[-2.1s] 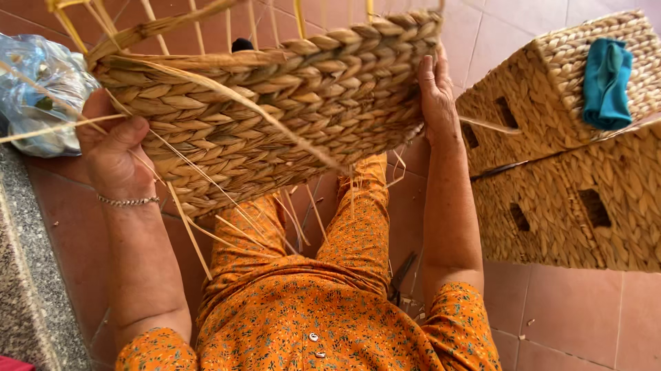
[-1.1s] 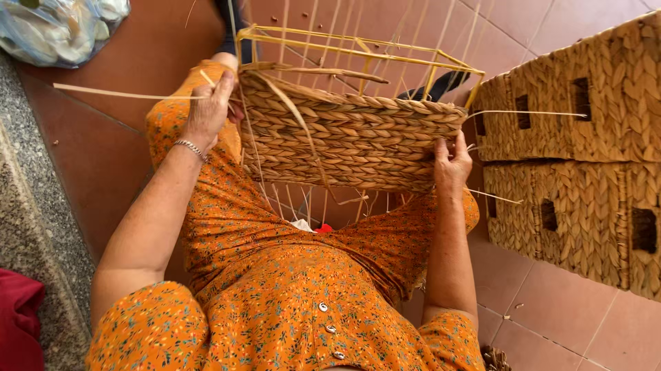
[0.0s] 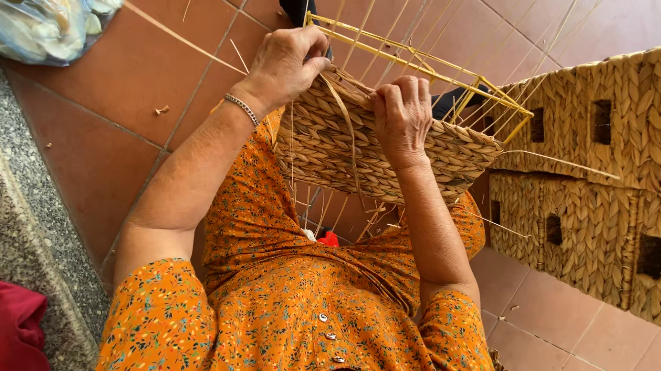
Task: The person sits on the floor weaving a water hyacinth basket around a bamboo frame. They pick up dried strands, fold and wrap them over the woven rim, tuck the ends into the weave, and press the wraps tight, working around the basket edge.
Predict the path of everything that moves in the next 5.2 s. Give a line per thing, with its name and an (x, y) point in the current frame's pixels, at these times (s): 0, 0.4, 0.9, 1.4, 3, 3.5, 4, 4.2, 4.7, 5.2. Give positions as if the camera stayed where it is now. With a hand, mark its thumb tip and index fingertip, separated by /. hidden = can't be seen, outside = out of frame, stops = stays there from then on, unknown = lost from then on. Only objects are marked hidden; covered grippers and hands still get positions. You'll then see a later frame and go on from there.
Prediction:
woven basket on yellow frame: (387, 126) (389, 127) (390, 131) (389, 128) hidden hidden hidden (362, 136) (391, 133) (387, 129)
thick dried hyacinth strand: hidden hidden hidden hidden hidden outside (459, 299) (452, 224) (429, 153) (470, 155)
left hand: (328, 57)/(323, 48) (328, 54)/(320, 46) (330, 60)/(330, 56) (336, 64)/(343, 69) unknown
right hand: (368, 92)/(381, 90) (358, 110)/(370, 114) (345, 136)/(355, 135) (360, 114)/(367, 114) outside (404, 355)/(411, 358) (428, 221)/(445, 216) (384, 163)/(397, 150) (322, 84)/(328, 82) (326, 101)/(337, 92)

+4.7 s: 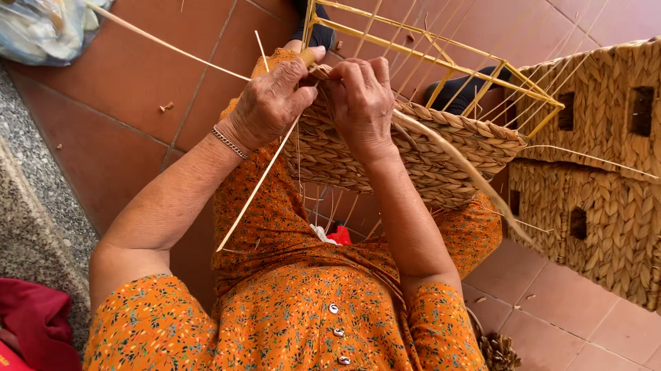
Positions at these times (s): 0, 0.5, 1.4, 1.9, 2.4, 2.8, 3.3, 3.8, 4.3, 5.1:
thick dried hyacinth strand: (446, 149) (491, 151) (509, 169) (501, 173) (481, 171) (460, 182) (452, 184) (445, 195) (445, 184) (386, 27)
left hand: (309, 88)/(302, 92) (331, 53)/(332, 28) (343, 58)/(351, 60) (355, 63)/(355, 56) (345, 58)/(347, 48) (349, 73)/(352, 72) (344, 80)/(339, 78) (353, 64)/(358, 32) (352, 81)/(355, 77) (357, 64)/(353, 43)
right hand: (331, 77)/(337, 75) (335, 95)/(347, 86) (365, 117)/(371, 100) (379, 75)/(381, 74) (393, 49)/(379, 53) (376, 65)/(397, 21) (356, 79)/(376, 77) (367, 94)/(380, 101) (392, 134)/(401, 130) (377, 74)/(376, 62)

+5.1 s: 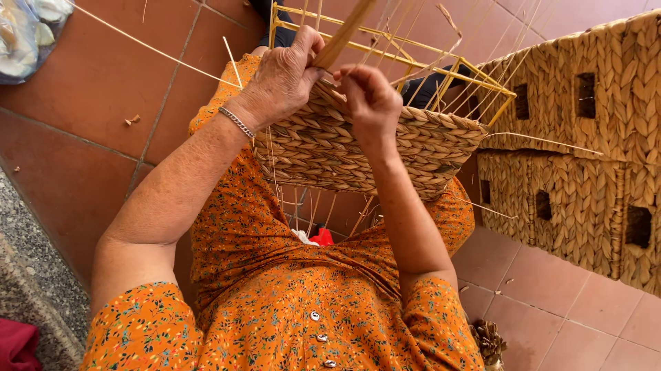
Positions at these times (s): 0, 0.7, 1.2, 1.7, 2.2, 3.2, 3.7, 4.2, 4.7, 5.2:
thick dried hyacinth strand: (349, 29) (501, 127) (448, 172) (441, 148) (437, 143) (430, 170) (422, 161) (412, 157) (411, 157) (423, 160)
left hand: (324, 66)/(318, 46) (333, 86)/(327, 81) (333, 64)/(333, 51) (337, 64)/(337, 62) (337, 79)/(339, 80) (347, 91)/(343, 90) (332, 89)/(332, 87) (336, 68)/(337, 66) (327, 85)/(324, 78) (345, 111)/(349, 119)
right hand: (344, 75)/(342, 64) (357, 88)/(377, 88) (376, 121)/(390, 131) (361, 139)/(384, 115) (383, 88)/(378, 85) (349, 88)/(346, 67) (347, 82)/(365, 87) (369, 102)/(390, 100) (370, 125)/(377, 120) (353, 105)/(359, 107)

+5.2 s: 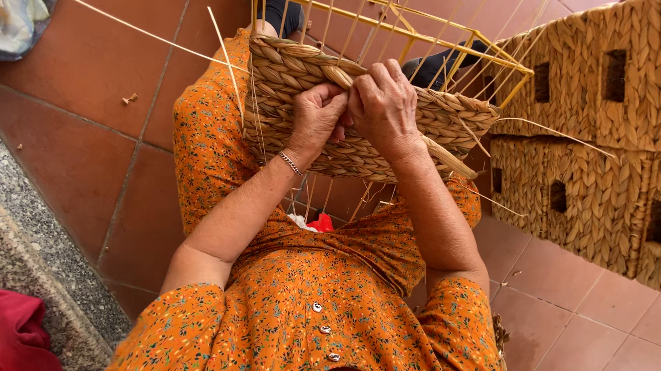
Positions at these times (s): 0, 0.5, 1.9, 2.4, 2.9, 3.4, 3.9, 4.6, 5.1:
thick dried hyacinth strand: (429, 146) (378, 173) hidden hidden hidden (424, 145) (421, 152) (464, 150) (360, 14)
thin dried hyacinth strand: hidden hidden hidden (429, 320) (464, 246) (430, 142) (442, 127) (448, 136) (451, 141)
right hand: (355, 86)/(361, 87) (363, 84)/(368, 86) (455, 247)/(458, 248) (413, 321)/(431, 308) (450, 199)/(465, 197) (347, 77)/(354, 74) (332, 68)/(344, 70) (390, 102)/(396, 97) (359, 59)/(373, 31)

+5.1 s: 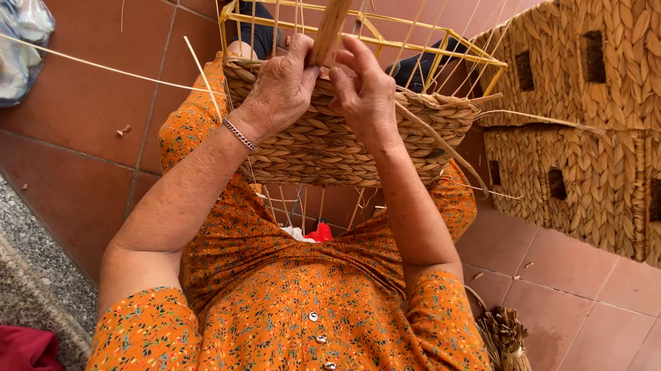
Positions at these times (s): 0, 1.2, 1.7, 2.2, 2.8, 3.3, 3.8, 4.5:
thick dried hyacinth strand: (333, 26) (455, 166) (435, 136) (418, 116) (419, 121) (378, 121) (384, 123) (390, 126)
thin dried hyacinth strand: (439, 139) hidden (394, 145) (407, 138) (429, 141) (470, 87) (456, 93) (456, 109)
left hand: (316, 65)/(310, 51) (333, 65)/(334, 39) (331, 65)/(330, 68) (324, 97)/(350, 68) (339, 91)/(355, 67) (346, 83)/(359, 63) (349, 81)/(347, 73) (347, 61)/(353, 34)
right hand: (337, 69)/(348, 40) (372, 113)/(388, 128) (491, 144)/(500, 152) (380, 130)/(389, 118) (364, 112)/(374, 92) (382, 72)/(392, 74) (366, 84)/(380, 78) (379, 111)/(401, 105)

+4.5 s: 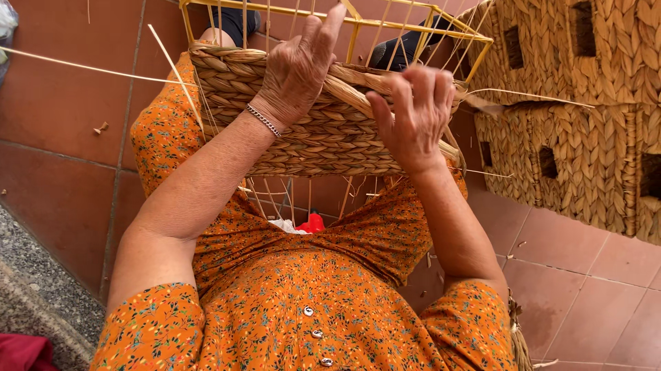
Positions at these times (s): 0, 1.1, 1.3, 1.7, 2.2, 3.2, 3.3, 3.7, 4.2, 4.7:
thick dried hyacinth strand: (377, 111) (343, 11) (336, 12) (430, 110) (347, 27) (351, 50) (354, 55) (359, 57) (362, 80) (422, 102)
left hand: (330, 44)/(334, 15) (325, 65)/(328, 45) (329, 78)/(319, 78) (331, 35)/(316, 15) (321, 39)/(314, 40) (330, 63)/(331, 63) (322, 62)/(327, 65) (341, 58)/(340, 69) (341, 56)/(338, 66) (337, 61)/(330, 73)
right hand: (366, 96)/(387, 88) (351, 42)/(345, 38) (345, 44)/(338, 39) (360, 27)/(351, 30) (355, 36)/(356, 36) (399, 79)/(386, 86) (408, 89)/(395, 95) (390, 76)/(386, 76) (388, 108)/(385, 108) (465, 120)/(446, 125)

